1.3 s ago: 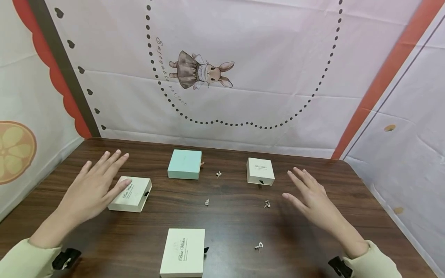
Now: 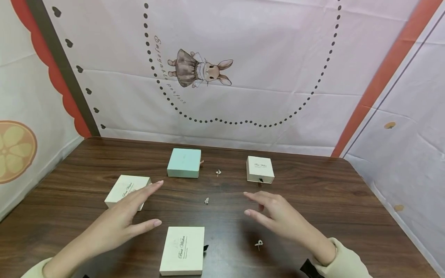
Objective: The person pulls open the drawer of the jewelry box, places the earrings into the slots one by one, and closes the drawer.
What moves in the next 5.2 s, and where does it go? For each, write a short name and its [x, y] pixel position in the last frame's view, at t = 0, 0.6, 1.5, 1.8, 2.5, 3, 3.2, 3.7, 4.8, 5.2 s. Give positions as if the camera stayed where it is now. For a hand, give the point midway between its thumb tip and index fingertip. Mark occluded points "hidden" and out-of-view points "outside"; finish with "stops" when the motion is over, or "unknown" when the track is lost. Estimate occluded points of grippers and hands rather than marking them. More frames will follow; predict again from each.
cream jewelry box with sliding drawer: [183, 250] [183, 250] [183, 250] [183, 250] [184, 250] [183, 250] [184, 250] [186, 250] [191, 249] [193, 249]
left hand: [159, 202] [166, 220] [173, 238] [174, 244] [178, 249] stops
right hand: [241, 203] [230, 218] [215, 239] [208, 244] [202, 250] [204, 252] [206, 252] [211, 252] [221, 252] [224, 252]

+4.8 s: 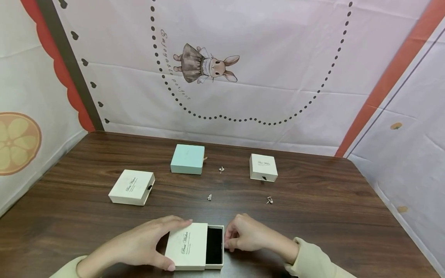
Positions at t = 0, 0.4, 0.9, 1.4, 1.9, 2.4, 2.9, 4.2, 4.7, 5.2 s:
right hand: [224, 249] [227, 249] [231, 250] [234, 250] [235, 248] [251, 232] [260, 235] [262, 244] [261, 243] [261, 238]

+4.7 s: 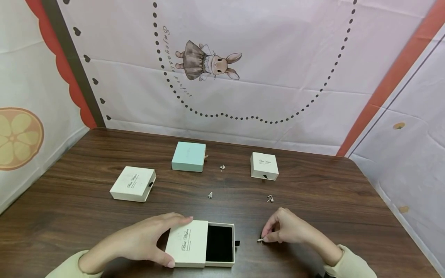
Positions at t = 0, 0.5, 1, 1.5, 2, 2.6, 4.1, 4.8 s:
silver flower stud earring: [263, 239] hidden hidden hidden hidden hidden [248, 223] [236, 226]
right hand: [261, 241] [261, 236] [262, 233] [262, 234] [259, 230] [255, 226] [242, 227] [230, 231]

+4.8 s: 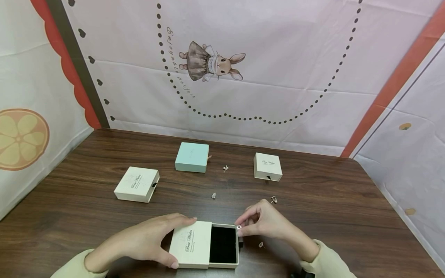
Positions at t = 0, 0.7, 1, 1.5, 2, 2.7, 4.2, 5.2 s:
silver flower stud earring: [239, 227] [229, 230] [227, 232] [226, 234] [224, 236] stops
right hand: [233, 232] [224, 235] [222, 236] [220, 239] [218, 240] [214, 241] [220, 239] [228, 234]

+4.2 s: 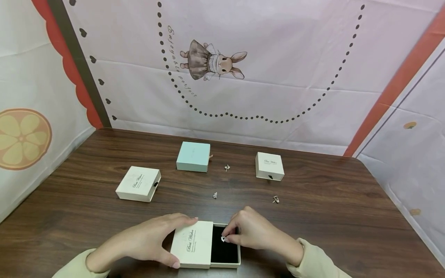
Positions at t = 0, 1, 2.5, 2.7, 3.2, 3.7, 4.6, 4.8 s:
silver flower stud earring: [262, 245] [262, 245] [262, 245] [262, 245] [262, 245] [260, 245] [256, 238] [255, 237]
right hand: [221, 239] [229, 234] [252, 239] [253, 242] [257, 249] [258, 250] [250, 243] [250, 244]

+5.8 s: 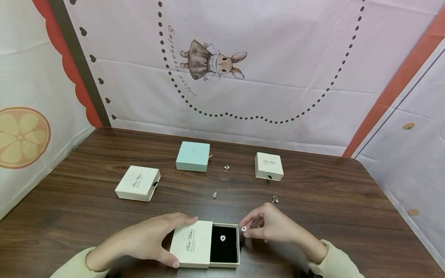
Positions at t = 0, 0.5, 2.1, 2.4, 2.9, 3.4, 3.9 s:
silver flower stud earring: [244, 229] [236, 234] [223, 246] [222, 248] stops
right hand: [239, 235] [232, 240] [217, 253] stops

